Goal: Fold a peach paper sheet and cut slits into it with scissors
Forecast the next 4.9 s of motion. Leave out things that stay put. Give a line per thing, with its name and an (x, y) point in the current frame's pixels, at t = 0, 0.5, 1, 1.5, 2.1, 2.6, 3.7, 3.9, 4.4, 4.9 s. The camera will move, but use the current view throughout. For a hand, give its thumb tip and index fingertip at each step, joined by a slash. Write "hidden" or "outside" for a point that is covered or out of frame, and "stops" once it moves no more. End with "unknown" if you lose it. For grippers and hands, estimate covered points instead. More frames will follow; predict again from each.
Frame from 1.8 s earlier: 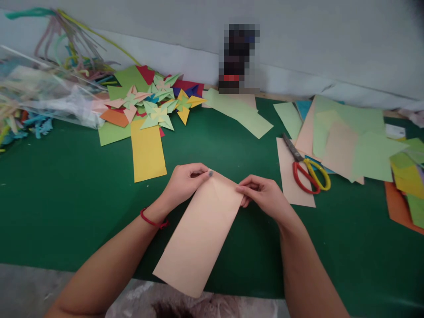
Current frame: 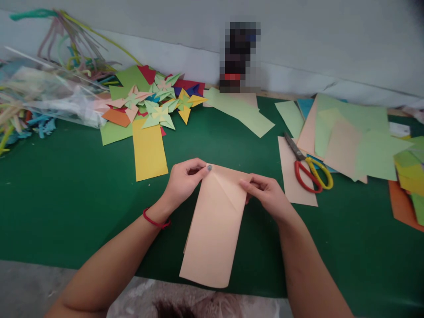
folded peach paper sheet: (216, 225) (215, 231) (205, 247) (203, 245) (197, 231) (206, 226) (219, 218) (223, 227) (223, 224) (220, 221)
left hand: (211, 167)/(210, 173) (212, 167)/(210, 172) (224, 190)/(225, 196) (221, 187)/(222, 193) (210, 171)/(207, 179) (209, 168)/(207, 173) (208, 164)/(207, 170) (208, 165)/(208, 169) (205, 162)/(204, 166) (204, 161)/(205, 164)
right hand: (241, 182)/(245, 192) (242, 183)/(238, 187) (234, 192)/(230, 194) (230, 195)/(232, 203) (236, 189)/(232, 194) (241, 179)/(242, 184) (235, 182)/(228, 186) (235, 182)/(229, 184) (234, 187)/(228, 178) (235, 185)/(230, 179)

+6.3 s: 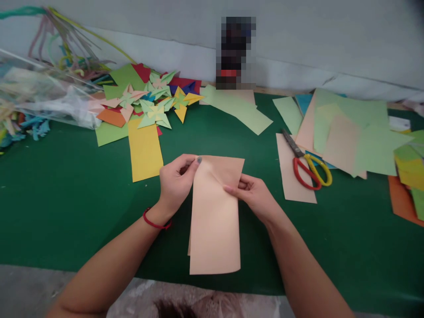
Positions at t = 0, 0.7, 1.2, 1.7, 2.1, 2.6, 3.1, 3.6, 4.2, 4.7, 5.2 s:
folded peach paper sheet: (216, 214) (218, 215) (216, 224) (221, 227) (227, 232) (221, 222) (219, 226) (216, 225) (206, 241) (202, 233) (204, 229)
left hand: (200, 162)/(201, 163) (196, 157)/(197, 160) (209, 168)/(210, 171) (212, 167)/(213, 169) (212, 167)/(218, 169) (213, 169)/(212, 176) (211, 168)/(212, 171) (210, 167)/(210, 172) (218, 183)/(222, 187) (211, 172)/(212, 178) (210, 168)/(209, 173)
right hand: (227, 187)/(222, 175) (227, 192)/(221, 178) (228, 185)/(225, 183) (232, 183)/(227, 180) (236, 181)/(230, 178) (235, 181)/(230, 177) (231, 183)/(226, 180) (230, 184)/(225, 179) (227, 186)/(226, 190) (236, 183)/(235, 187) (239, 179)/(239, 181)

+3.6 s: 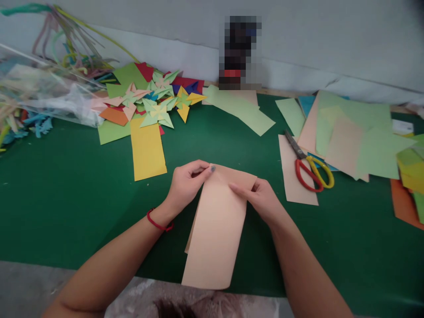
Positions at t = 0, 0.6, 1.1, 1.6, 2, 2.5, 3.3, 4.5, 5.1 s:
folded peach paper sheet: (219, 225) (208, 241) (204, 233) (206, 229) (210, 225) (213, 228) (213, 228) (215, 215) (222, 226)
left hand: (213, 168)/(212, 173) (221, 183)/(224, 188) (214, 172)/(214, 179) (213, 169)/(212, 173) (211, 167)/(211, 169) (215, 170)/(215, 174) (213, 168)/(213, 172) (206, 161)/(207, 164) (205, 162)/(206, 163)
right hand: (232, 185)/(227, 180) (230, 187)/(228, 191) (239, 184)/(237, 187) (242, 180)/(241, 181) (242, 178)/(240, 185) (248, 170)/(235, 175) (242, 176)/(236, 183) (235, 183)/(237, 194) (230, 189)/(238, 204)

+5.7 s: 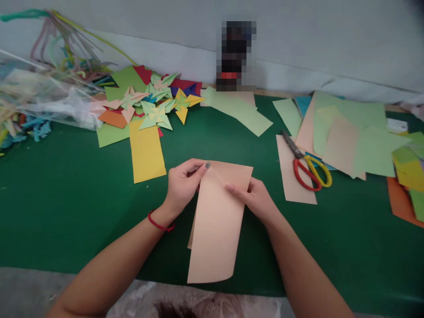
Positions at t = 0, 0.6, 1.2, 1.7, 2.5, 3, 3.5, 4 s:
folded peach paper sheet: (219, 221) (221, 223) (219, 219) (217, 220) (214, 219) (224, 216) (221, 215) (218, 210)
left hand: (209, 166)/(210, 168) (209, 167)/(211, 169) (207, 164)/(208, 167) (206, 165)/(207, 167) (201, 160)/(202, 162) (200, 158)/(201, 161) (200, 158)/(200, 161) (196, 155)/(196, 159)
right hand: (227, 186)/(225, 181) (225, 188)/(223, 180) (234, 179)/(228, 173) (243, 172)/(238, 186) (231, 183)/(226, 183) (229, 183)/(222, 188) (226, 187)/(222, 188) (228, 191)/(222, 185)

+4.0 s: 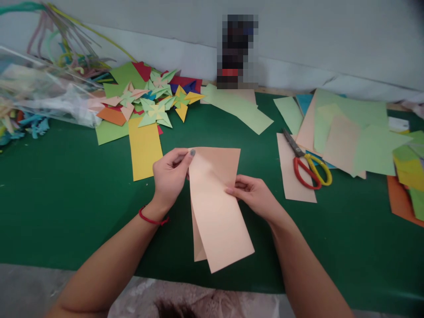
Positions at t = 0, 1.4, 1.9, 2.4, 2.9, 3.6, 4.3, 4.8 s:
folded peach paper sheet: (218, 208) (211, 188) (209, 185) (212, 191) (222, 211) (215, 205) (204, 190) (203, 183)
left hand: (196, 153)/(196, 157) (184, 148)/(186, 151) (184, 147)/(185, 150) (187, 148)/(189, 152) (204, 159)/(206, 162) (202, 157)/(204, 159) (187, 147)/(189, 149) (185, 144)/(187, 147)
right hand: (228, 189)/(222, 182) (228, 180)/(232, 186) (225, 184)/(221, 184) (227, 184)/(223, 185) (226, 181)/(225, 180) (222, 185)/(225, 188) (217, 189)/(221, 204) (216, 189)/(215, 195)

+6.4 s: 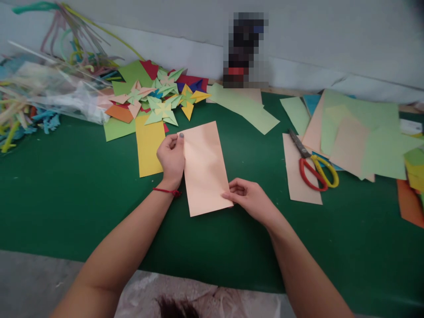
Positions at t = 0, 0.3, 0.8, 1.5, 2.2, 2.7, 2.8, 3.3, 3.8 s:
folded peach paper sheet: (205, 169) (203, 169) (204, 171) (228, 211) (226, 233) (216, 225) (216, 230) (216, 214) (220, 206)
left hand: (183, 134)/(185, 139) (183, 134)/(185, 139) (185, 134)/(186, 140) (214, 160)/(215, 163) (221, 170)/(223, 174) (225, 178)/(228, 182) (228, 182)/(232, 187) (218, 165)/(218, 170) (214, 160)/(214, 164)
right hand: (223, 193)/(227, 194) (223, 194)/(230, 197) (227, 210)/(226, 202) (242, 175)/(237, 175) (245, 175)/(244, 179) (241, 183)/(239, 186) (240, 185)/(237, 190) (247, 177)/(242, 179) (240, 179)/(239, 188)

